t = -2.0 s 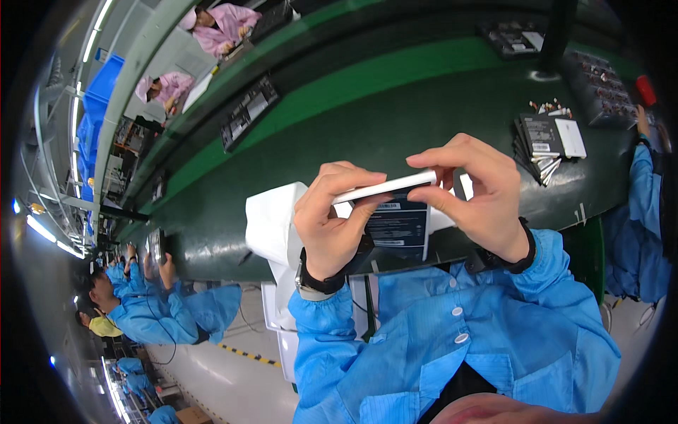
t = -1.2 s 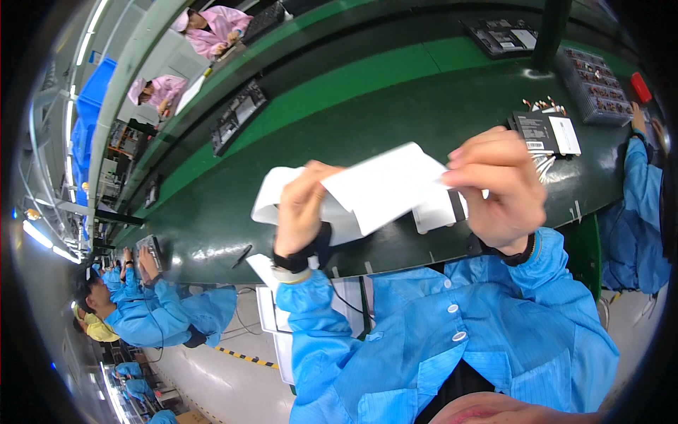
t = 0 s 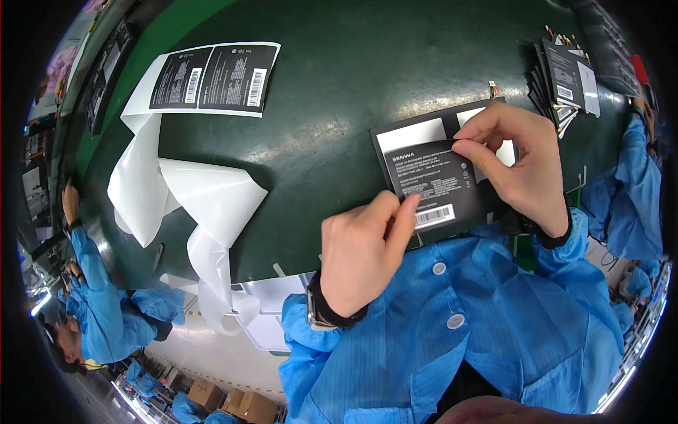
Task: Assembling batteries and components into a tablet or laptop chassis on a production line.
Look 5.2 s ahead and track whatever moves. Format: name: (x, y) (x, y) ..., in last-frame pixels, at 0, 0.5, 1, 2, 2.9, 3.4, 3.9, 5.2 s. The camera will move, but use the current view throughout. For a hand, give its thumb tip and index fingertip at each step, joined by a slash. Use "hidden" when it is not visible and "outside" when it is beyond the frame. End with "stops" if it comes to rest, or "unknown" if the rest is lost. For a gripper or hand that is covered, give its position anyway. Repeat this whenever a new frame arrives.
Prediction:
black printed barcode label: (432, 184) (427, 178) (425, 161) (420, 161) stops
left hand: (411, 202)/(392, 227) (406, 201)/(385, 219) (391, 225)/(387, 200) (384, 224)/(378, 195) (384, 226)/(379, 195) unknown
right hand: (461, 144)/(466, 137) (454, 147)/(461, 140) (443, 120)/(449, 120) (436, 125)/(443, 123) stops

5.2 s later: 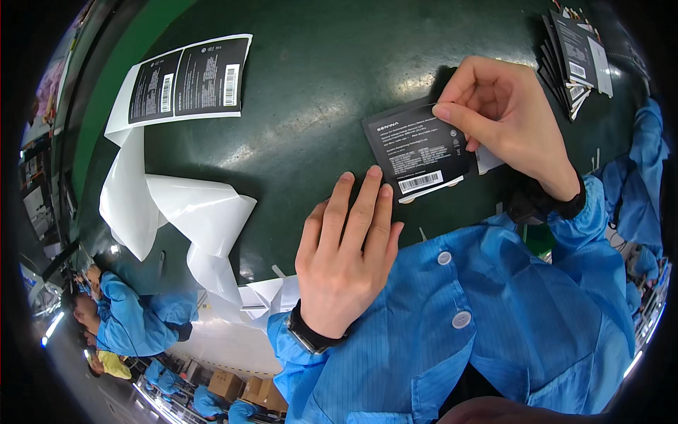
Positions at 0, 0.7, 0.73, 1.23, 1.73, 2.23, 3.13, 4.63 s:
black printed barcode label: (420, 148) (421, 151) (422, 153) (451, 134) (424, 149) (428, 144) (428, 143) (428, 137)
left hand: (385, 225)/(380, 191) (386, 223)/(384, 187) (387, 223)/(386, 187) (390, 216)/(389, 181) (388, 212)/(385, 169) (386, 214)/(388, 170) (381, 214)/(388, 171) (410, 231)/(399, 165)
right hand: (438, 109)/(446, 109) (439, 114)/(452, 101) (438, 116)/(452, 101) (489, 117)/(496, 95) (445, 113)/(451, 103) (446, 107)/(452, 97) (447, 109)/(451, 98) (498, 177)/(492, 101)

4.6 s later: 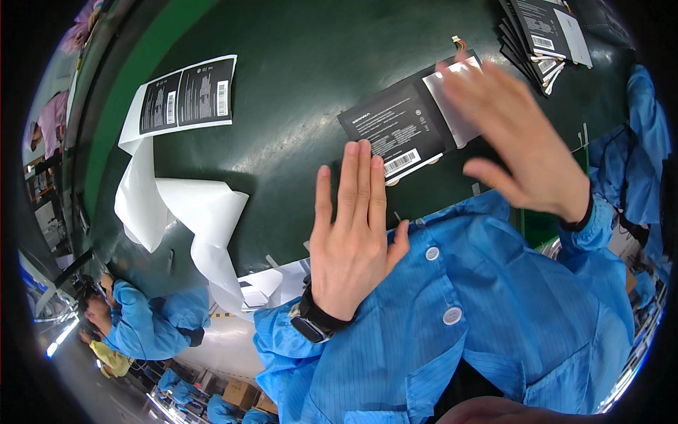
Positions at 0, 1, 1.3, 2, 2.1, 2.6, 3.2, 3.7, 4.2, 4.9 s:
black printed barcode label: (393, 131) (393, 131) (393, 131) (393, 131) (393, 131) (403, 157) (345, 112) (358, 113) (370, 65) (370, 86)
flat black and white battery: (422, 119) (422, 119) (422, 119) (422, 119) (422, 119) (431, 129) (350, 67) (367, 70) (410, 65) (412, 92)
left hand: (395, 222)/(376, 157) (424, 196)/(366, 104) (453, 189)/(407, 95) (415, 217)/(356, 146) (416, 177)/(359, 102) (417, 113)/(397, 97) (358, 80)/(324, 36) (344, 86)/(326, 41) outside outside
right hand: (473, 160)/(453, 85) (460, 188)/(444, 106) (461, 189)/(445, 103) (473, 167)/(452, 94) (478, 154)/(462, 89) (537, 72)/(537, 14) outside/(407, 4) outside/(418, 35) (489, 82)/(477, 88) (486, 109)/(483, 109)

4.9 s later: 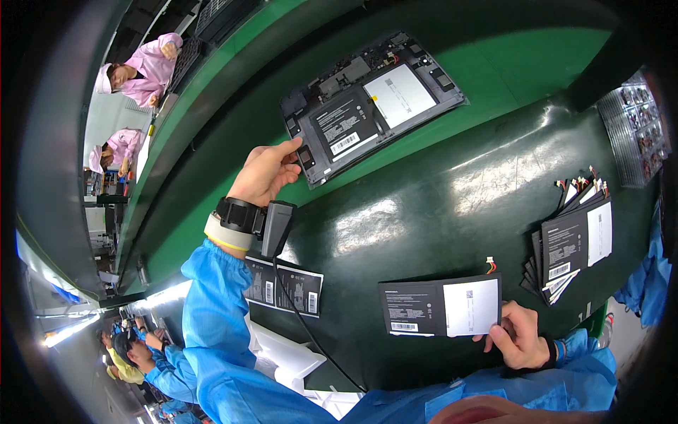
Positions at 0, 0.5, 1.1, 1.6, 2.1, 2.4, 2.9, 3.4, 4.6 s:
black printed barcode label: (409, 308) (414, 306) (416, 304) (415, 305) (412, 307) (412, 307) (411, 307) (422, 293) (418, 288)
flat black and white battery: (441, 307) (443, 300) (444, 298) (444, 297) (442, 296) (442, 294) (439, 291) (452, 278) (448, 275)
open tablet chassis with battery: (371, 107) (367, 106) (362, 110) (350, 118) (325, 199) (331, 274) (307, 293) (166, 278) (196, 336)
left hand: (298, 138)/(297, 151) (301, 136)/(302, 146) (288, 141)/(293, 144) (270, 143)/(276, 133) (218, 235)/(197, 188) (221, 296)/(188, 239) (206, 322)/(183, 275) (151, 312)/(157, 309) (119, 358)/(114, 339)
right hand: (491, 327)/(491, 322) (492, 319)/(488, 313) (493, 316)/(488, 310) (492, 315)/(487, 311) (490, 314)/(486, 311) (491, 309)/(486, 307) (490, 304)/(484, 301) (503, 291)/(496, 290) (502, 287)/(494, 284)

